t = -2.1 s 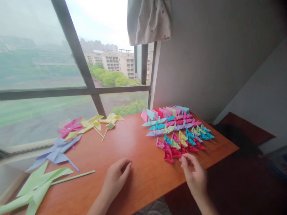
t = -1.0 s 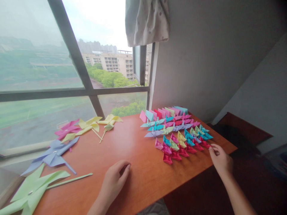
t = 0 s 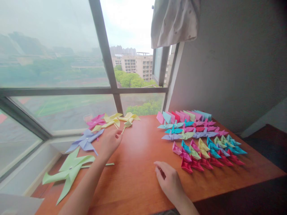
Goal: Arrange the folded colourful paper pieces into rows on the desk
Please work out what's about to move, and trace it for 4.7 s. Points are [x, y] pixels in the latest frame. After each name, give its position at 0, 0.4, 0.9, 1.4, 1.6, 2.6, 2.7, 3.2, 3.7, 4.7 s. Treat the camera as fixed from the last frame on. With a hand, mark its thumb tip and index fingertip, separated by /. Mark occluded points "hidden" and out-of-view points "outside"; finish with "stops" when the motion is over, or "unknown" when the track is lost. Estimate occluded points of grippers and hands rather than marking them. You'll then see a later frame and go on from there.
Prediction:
light green paper boat: [128, 124] [128, 124] [128, 124] [131, 124] [131, 125] [138, 132] [141, 137] [153, 167] [151, 167] [249, 159]
left hand: [121, 134]/[122, 133] [126, 123]/[125, 123] [126, 124]/[127, 123] [130, 121]/[128, 121] [132, 120]/[129, 121] [137, 129]/[138, 127] [140, 135]/[142, 133] [152, 161]/[155, 158] [151, 159]/[155, 159] [152, 158]/[152, 157]
right hand: [159, 169]/[153, 166] [158, 169]/[153, 168] [159, 169]/[154, 169] [158, 169]/[153, 169] [158, 169]/[153, 169] [158, 169]/[153, 167] [159, 168]/[154, 166] [160, 166]/[156, 163] [159, 168]/[157, 169] [260, 168]/[258, 165]

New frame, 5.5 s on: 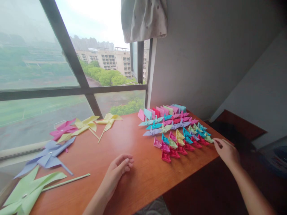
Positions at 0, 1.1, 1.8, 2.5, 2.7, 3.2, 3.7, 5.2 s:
yellow paper boat: [65, 138] [61, 140] [98, 151] [139, 163] [138, 165] [133, 170] [133, 170] [218, 138]
left hand: [132, 159]/[132, 158] [69, 139]/[68, 135] [71, 136]/[67, 136] [132, 171]/[138, 167] [133, 173]/[140, 167] [125, 170]/[128, 166] [125, 172]/[128, 170] [126, 169]/[129, 168]
right hand: [216, 143]/[214, 140] [141, 170]/[135, 168] [143, 167]/[138, 167] [144, 162]/[142, 157] [144, 162]/[142, 162] [142, 167]/[139, 168] [143, 167]/[140, 166] [227, 140]/[228, 140]

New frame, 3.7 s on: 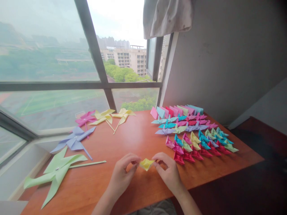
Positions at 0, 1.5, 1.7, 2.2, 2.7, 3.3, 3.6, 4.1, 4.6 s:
yellow paper boat: [146, 164] [243, 147] [241, 147] [237, 144] [235, 145] [237, 146] stops
left hand: [138, 164]/[141, 163] [138, 162]/[141, 162] [138, 162]/[141, 162] [139, 162]/[141, 162] [139, 162]/[141, 162] [139, 162]/[142, 161] [136, 152]/[138, 145] [134, 148]/[136, 140] [112, 134]/[113, 133]
right hand: [155, 163]/[153, 161] [255, 151]/[256, 152] [250, 152]/[251, 151] [244, 150]/[244, 148] [244, 151]/[242, 149] [226, 141]/[224, 137] [150, 150]/[146, 146] [139, 146]/[135, 140] [139, 146]/[136, 141]

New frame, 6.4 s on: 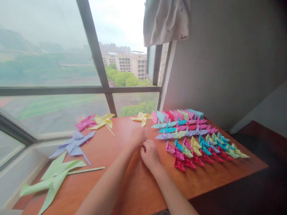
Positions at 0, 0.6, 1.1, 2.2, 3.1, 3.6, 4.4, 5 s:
yellow paper pinwheel: [103, 121] [103, 121] [103, 121] [109, 131] [133, 129] [142, 123] [143, 124] [141, 129]
right hand: [144, 147]/[140, 148] [144, 147]/[139, 147] [138, 149]/[135, 149] [129, 149]/[128, 151] [146, 157]/[146, 159] [153, 151]/[152, 154] [152, 149]/[152, 150] [150, 152]/[150, 153]

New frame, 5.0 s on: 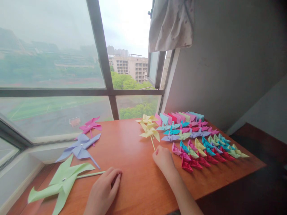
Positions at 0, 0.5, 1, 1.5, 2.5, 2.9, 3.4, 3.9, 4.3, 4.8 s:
lavender paper pinwheel: [80, 146] [80, 146] [80, 146] [80, 146] [135, 128] [151, 141] [153, 143] [151, 145] stops
light green paper pinwheel: [64, 180] [64, 180] [64, 180] [64, 180] [64, 180] [64, 180] [64, 180] [64, 180] [77, 175] [92, 170]
left hand: [120, 176]/[122, 176] [120, 176]/[122, 176] [119, 177]/[123, 178] [104, 195]/[109, 190] [109, 191]/[112, 188] [110, 190]/[112, 188] [110, 190]/[112, 187] [104, 192]/[108, 188] [102, 193]/[104, 189] [106, 188]/[109, 183]
right hand: [157, 153]/[157, 154] [155, 154]/[156, 155] [147, 156]/[147, 155] [96, 168]/[99, 163] [152, 164]/[151, 168] [164, 172]/[163, 176] [167, 173]/[166, 176] [107, 178]/[107, 172] [113, 183]/[113, 179] [127, 181]/[126, 177]

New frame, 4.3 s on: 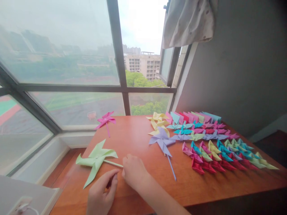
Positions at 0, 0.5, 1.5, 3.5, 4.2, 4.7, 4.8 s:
light green paper pinwheel: [96, 158] [108, 156] [153, 114] [159, 119] stops
pink paper pinwheel: [105, 120] [105, 120] [105, 120] [118, 126] [147, 131] [154, 133] [156, 133]
left hand: [116, 176]/[118, 173] [119, 172]/[122, 169] [122, 172]/[123, 171] [120, 142]/[117, 146] [155, 161]/[151, 164] [161, 165]/[159, 169] [162, 165]/[159, 169]
right hand: [125, 170]/[125, 166] [137, 170]/[136, 167] [163, 138]/[162, 138] [143, 169]/[140, 171] [155, 168]/[152, 173] [161, 174]/[159, 182] [161, 174]/[160, 181]

